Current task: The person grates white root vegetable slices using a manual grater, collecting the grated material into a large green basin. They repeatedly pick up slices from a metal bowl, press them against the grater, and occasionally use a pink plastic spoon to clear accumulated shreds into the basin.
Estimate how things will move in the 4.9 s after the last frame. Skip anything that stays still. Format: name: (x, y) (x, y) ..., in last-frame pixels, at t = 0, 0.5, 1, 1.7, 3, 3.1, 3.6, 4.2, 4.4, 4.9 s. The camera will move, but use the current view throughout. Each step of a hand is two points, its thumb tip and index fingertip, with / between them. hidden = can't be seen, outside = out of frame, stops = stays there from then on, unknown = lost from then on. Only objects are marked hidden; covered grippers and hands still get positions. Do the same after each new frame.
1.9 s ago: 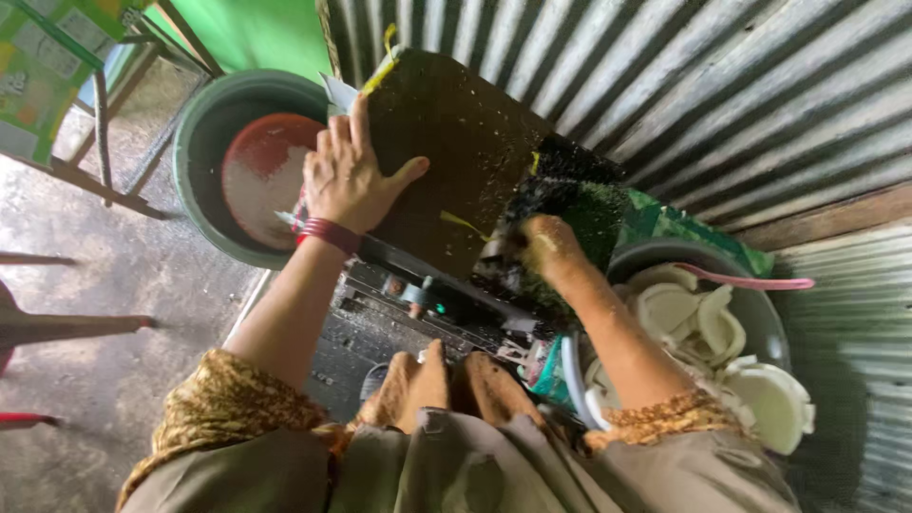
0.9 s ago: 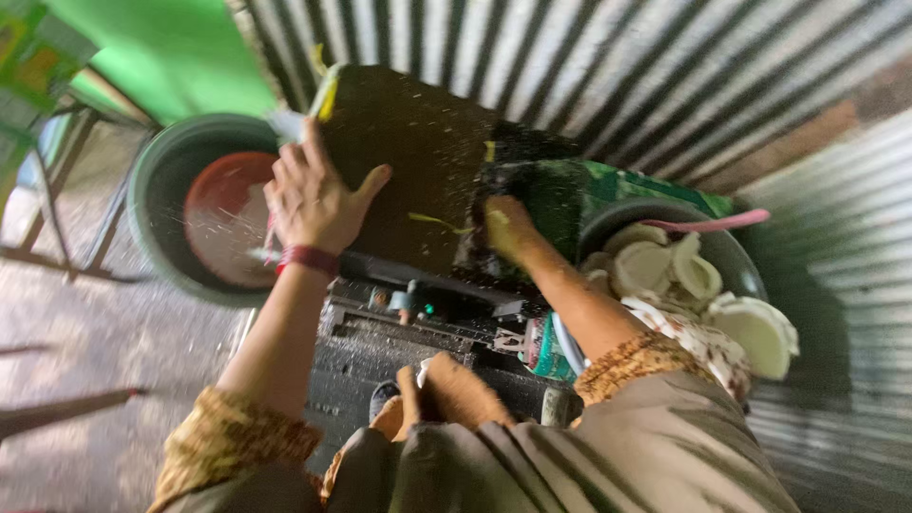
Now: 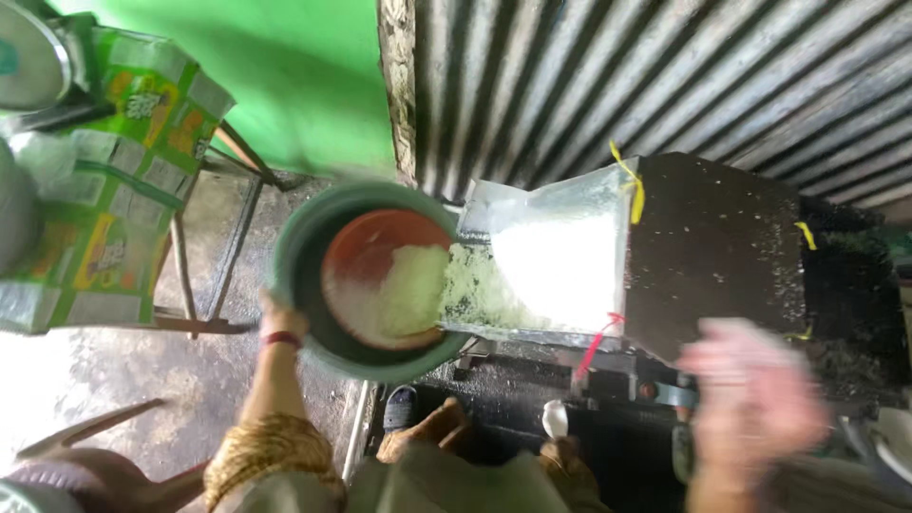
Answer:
large green basin: (373, 281) (380, 277) (380, 275) (472, 295) stops
orange colander: (390, 279) (398, 273) (391, 282) (488, 294) stops
pink plastic spoon: hidden hidden hidden hidden hidden hidden outside (864, 378) (831, 439) (713, 457)
clear plastic sheet: (549, 249) (549, 249) (549, 249) (549, 249) (549, 249) (549, 249) (549, 249) (530, 192) (526, 191) (647, 214)
left hand: (303, 297)/(253, 286) (322, 315)/(276, 295) (330, 310)/(286, 306) (298, 367)/(273, 362) (539, 233)/(510, 173) (574, 226)/(551, 166) (639, 244)/(617, 174) (494, 202)/(481, 180) (495, 187)/(493, 164) (557, 193)/(543, 169)
right hand: (728, 357)/(715, 345) (410, 343)/(405, 326) (355, 319)/(363, 306) (406, 373)/(401, 352) (828, 233)/(837, 209) (840, 240)/(844, 222) outside (814, 417)/(816, 395) (794, 481)/(787, 457) (674, 509)/(677, 478)

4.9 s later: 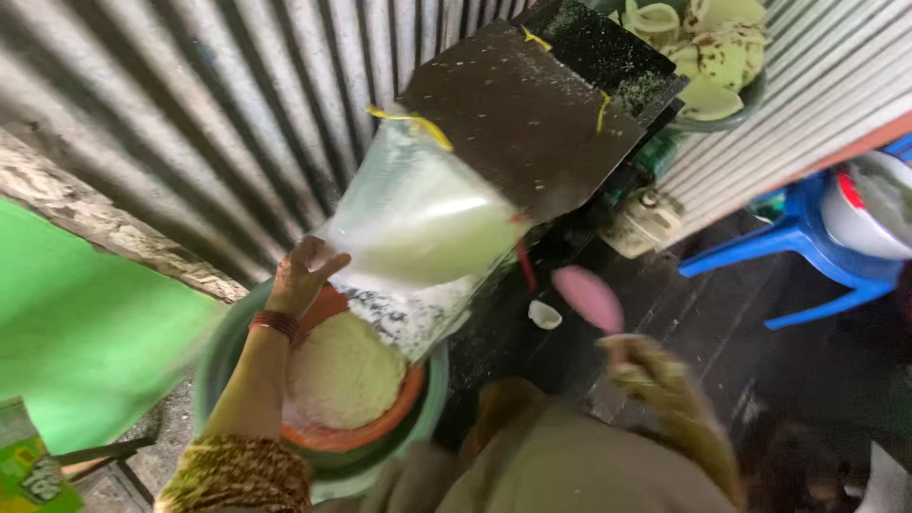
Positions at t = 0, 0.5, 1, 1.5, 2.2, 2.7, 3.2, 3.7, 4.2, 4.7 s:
pink plastic spoon: (598, 311) (611, 252) (498, 298) (480, 259) (455, 292) (436, 316) (414, 336) (446, 345) (450, 403) (612, 443)
clear plastic sheet: (416, 211) (511, 212) (508, 221) (434, 256) (464, 259) (483, 237) (461, 234) (490, 245) (398, 267) (398, 267)
left hand: (346, 261)/(330, 256) (414, 241)/(405, 233) (415, 239)/(409, 232) (316, 256)/(319, 254) (360, 276)/(363, 278) (374, 263)/(375, 260) (355, 278)/(352, 273) (373, 297)/(369, 284) (349, 313)/(336, 287) (423, 275)/(378, 244)
right hand: (622, 370)/(610, 345) (610, 268)/(585, 250) (521, 328)/(513, 303) (466, 302)/(471, 291) (451, 258)/(455, 247) (430, 323)/(433, 308) (429, 339)/(430, 323) (362, 388)/(359, 372) (476, 464)/(472, 448) (633, 500)/(621, 485)

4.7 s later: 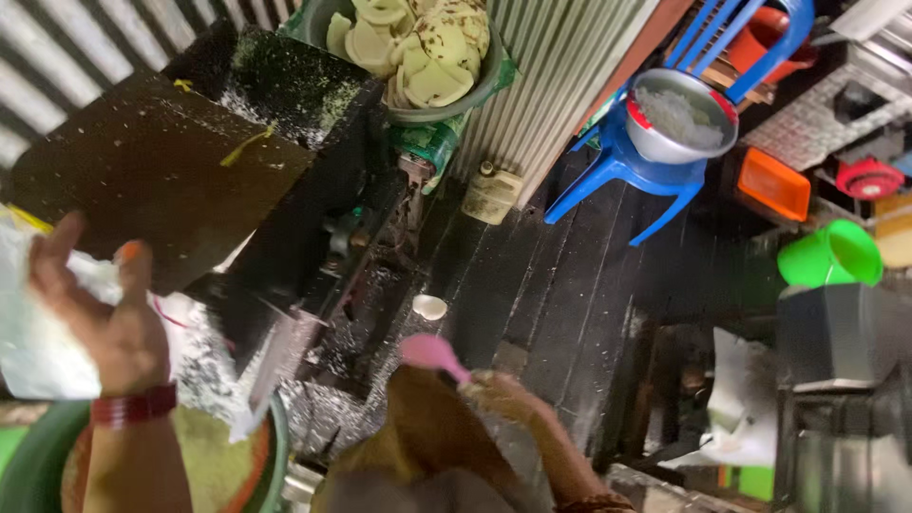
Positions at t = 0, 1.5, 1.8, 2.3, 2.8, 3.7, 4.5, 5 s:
pink plastic spoon: (436, 356) (421, 42) stops
small white slice: hidden outside outside (332, 94) (340, 135) (345, 138) (346, 145) hidden
right hand: (470, 396)/(464, 388) outside outside (341, 70)/(326, 70) (378, 138)/(324, 126) (379, 136)/(363, 128) (375, 141)/(362, 134) (371, 148)/(340, 139)

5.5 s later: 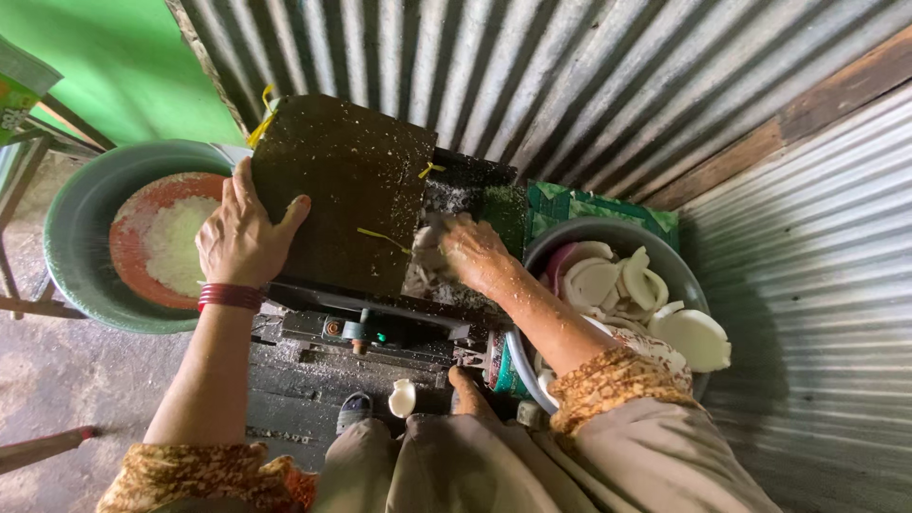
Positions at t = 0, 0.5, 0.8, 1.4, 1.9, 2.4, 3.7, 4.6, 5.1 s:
large curved white slice: hidden hidden hidden hidden hidden hidden (547, 223) (448, 219) (447, 227)
right hand: (456, 260)/(453, 241) (450, 255)/(441, 230) (441, 262)/(440, 233) (439, 260)/(452, 249) (432, 261)/(441, 255) (430, 247)/(430, 244) (584, 221)/(567, 196) (436, 216)/(443, 194) (442, 225)/(441, 196)

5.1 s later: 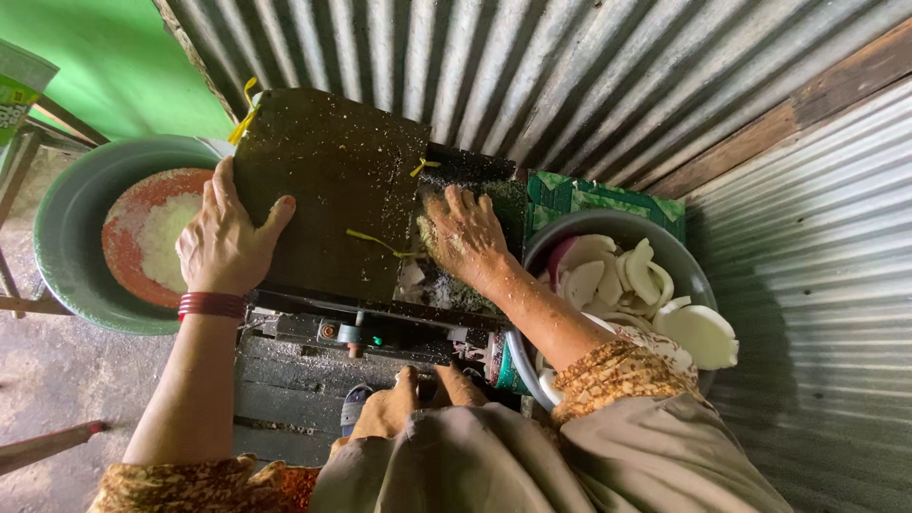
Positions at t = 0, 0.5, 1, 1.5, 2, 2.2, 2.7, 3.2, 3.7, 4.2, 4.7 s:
large curved white slice: (439, 228) (439, 231) (437, 227) (431, 232) (427, 237) stops
right hand: (434, 226)/(432, 195) (427, 232)/(433, 201) (425, 226)/(434, 199) (425, 257)/(435, 205) (417, 259)/(444, 221) (417, 256)/(428, 211) (422, 267)/(436, 210) (421, 264)/(430, 215) (447, 258)/(439, 200) (437, 263)/(436, 230) (442, 262)/(433, 221)

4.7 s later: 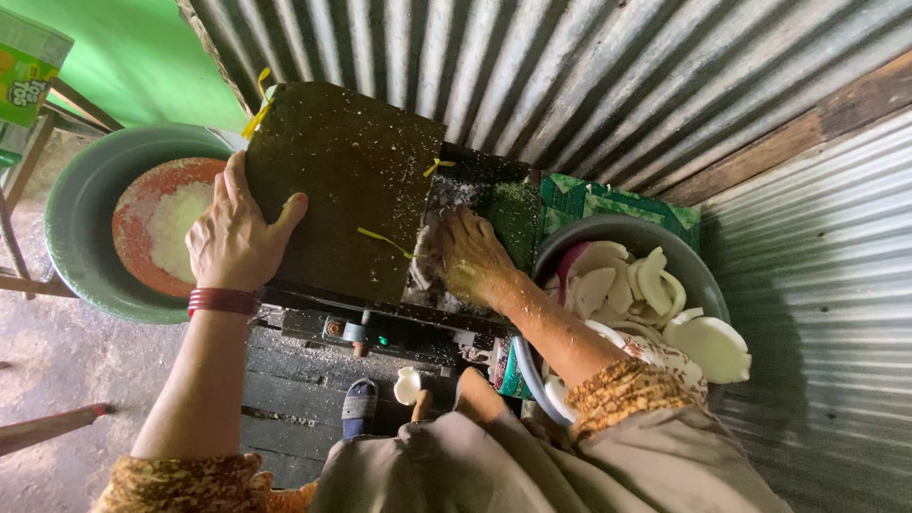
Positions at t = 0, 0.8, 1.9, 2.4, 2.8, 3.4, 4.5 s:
gray rag: (425, 271) (430, 253) (431, 260) (435, 267) (439, 257) (430, 259) (431, 255)
right hand: (451, 264)/(444, 223) (451, 274)/(439, 223) (449, 288)/(457, 258) (443, 289)/(459, 229) (468, 273)/(465, 252) (451, 276)/(450, 246) (460, 268)/(456, 240)

